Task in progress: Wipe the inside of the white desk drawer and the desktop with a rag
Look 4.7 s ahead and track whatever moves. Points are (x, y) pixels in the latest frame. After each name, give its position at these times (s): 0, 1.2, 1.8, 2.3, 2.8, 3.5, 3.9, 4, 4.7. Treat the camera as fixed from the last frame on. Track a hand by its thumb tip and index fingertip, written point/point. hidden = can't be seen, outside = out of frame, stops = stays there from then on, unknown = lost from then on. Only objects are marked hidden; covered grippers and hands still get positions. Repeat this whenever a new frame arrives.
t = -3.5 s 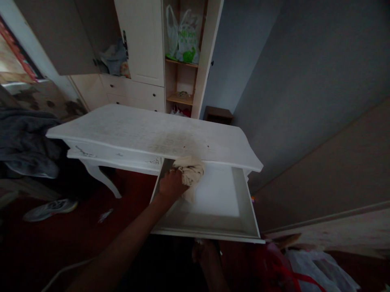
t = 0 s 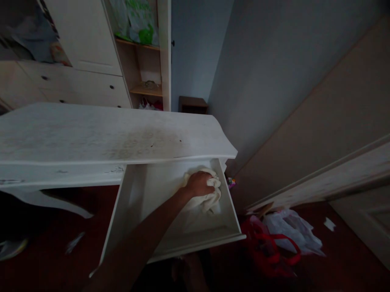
beige cloth rag: (204, 193) (209, 188) (211, 202) (176, 219) (156, 227) (167, 215) (176, 210) (173, 206) (156, 183)
white desk drawer: (172, 207) (167, 209) (173, 206) (179, 203) (189, 206) (191, 205) (192, 207) (192, 206) (188, 210)
left hand: (212, 189)/(213, 182) (227, 175)/(230, 169) (232, 244)/(244, 245) (151, 273)/(172, 265) (106, 250)/(119, 248) (155, 200)/(152, 186) (187, 211)/(178, 186) (182, 203)/(179, 183) (157, 174)/(160, 171)
right hand: (178, 244)/(174, 240) (181, 245)/(170, 259) unknown

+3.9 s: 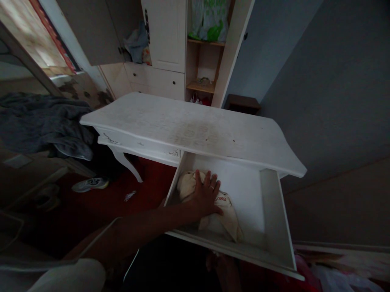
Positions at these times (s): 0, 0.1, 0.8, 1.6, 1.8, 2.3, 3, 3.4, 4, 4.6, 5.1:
beige cloth rag: (214, 204) (213, 200) (201, 173) (203, 224) (214, 229) (245, 238) (247, 235) (243, 229) (235, 219) (202, 208) (201, 202)
white desk drawer: (232, 209) (232, 209) (228, 210) (229, 203) (226, 203) (219, 198) (218, 195) (220, 197) (218, 195) (226, 203) (226, 205)
left hand: (226, 211)/(220, 184) (222, 201)/(222, 181) (204, 165)/(205, 163) (201, 225)/(201, 214) (208, 230)/(215, 229) (271, 260)/(266, 253) (269, 245)/(258, 231) (274, 257)/(268, 232) (255, 240)/(264, 248) (196, 222)/(210, 210) (199, 204)/(212, 198)
right hand: (220, 247)/(210, 257) (219, 248)/(210, 258) (218, 247)/(208, 258) (219, 246)/(209, 254) (219, 245)/(209, 254) (218, 245)/(208, 261) (219, 245)/(209, 254) (220, 244)/(210, 251) (220, 245)/(211, 249) stops

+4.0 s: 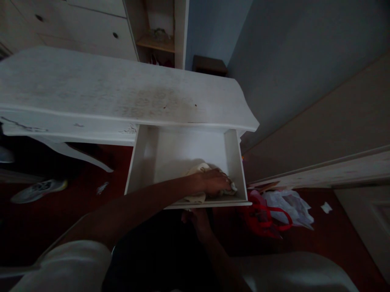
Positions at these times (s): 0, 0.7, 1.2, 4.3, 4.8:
beige cloth rag: (204, 180) (172, 179) (170, 175) (181, 168) (160, 108)
white desk drawer: (186, 164) (194, 169) (195, 171) (192, 172) (190, 172)
left hand: (220, 191)/(227, 194) (167, 193)/(180, 179) (168, 177)/(180, 169) (179, 171)/(189, 155) (157, 97)/(158, 80)
right hand: (190, 204)/(185, 209) (190, 204)/(184, 209) (189, 204)/(185, 207) (187, 202)/(187, 197) unknown

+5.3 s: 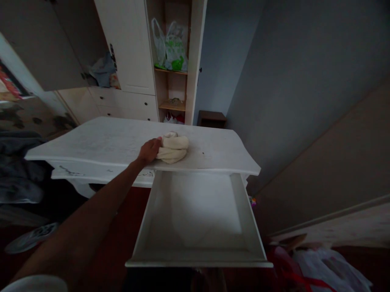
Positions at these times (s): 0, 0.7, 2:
white desk drawer: (199, 219) (200, 214) (199, 181)
left hand: (160, 137)/(163, 143) (154, 145)/(155, 149) (154, 145)/(155, 149)
right hand: (200, 256)/(198, 249) (211, 263)/(196, 275) (202, 172)/(197, 180)

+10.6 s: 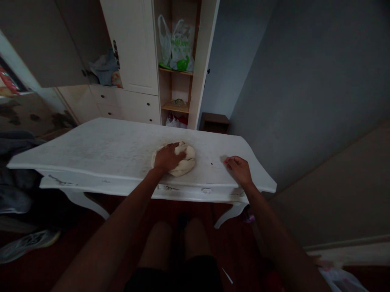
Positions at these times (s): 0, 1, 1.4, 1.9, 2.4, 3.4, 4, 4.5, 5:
white desk drawer: (206, 192) (206, 192) (206, 192) (206, 192) (206, 192) (206, 192) (206, 192) (207, 196) (209, 207)
left hand: (183, 152)/(179, 144) (177, 152)/(173, 148) (176, 151)/(173, 148) (176, 151)/(173, 148) (176, 151)/(174, 149) (184, 171)/(176, 149) (179, 161)/(177, 152) stops
right hand: (227, 159)/(225, 163) (229, 157)/(227, 162) (230, 158)/(228, 161) (230, 158)/(229, 161) (231, 159)/(229, 161) (221, 187)/(217, 191) (209, 188)/(203, 194) (206, 191)/(205, 196) (210, 213)/(205, 221)

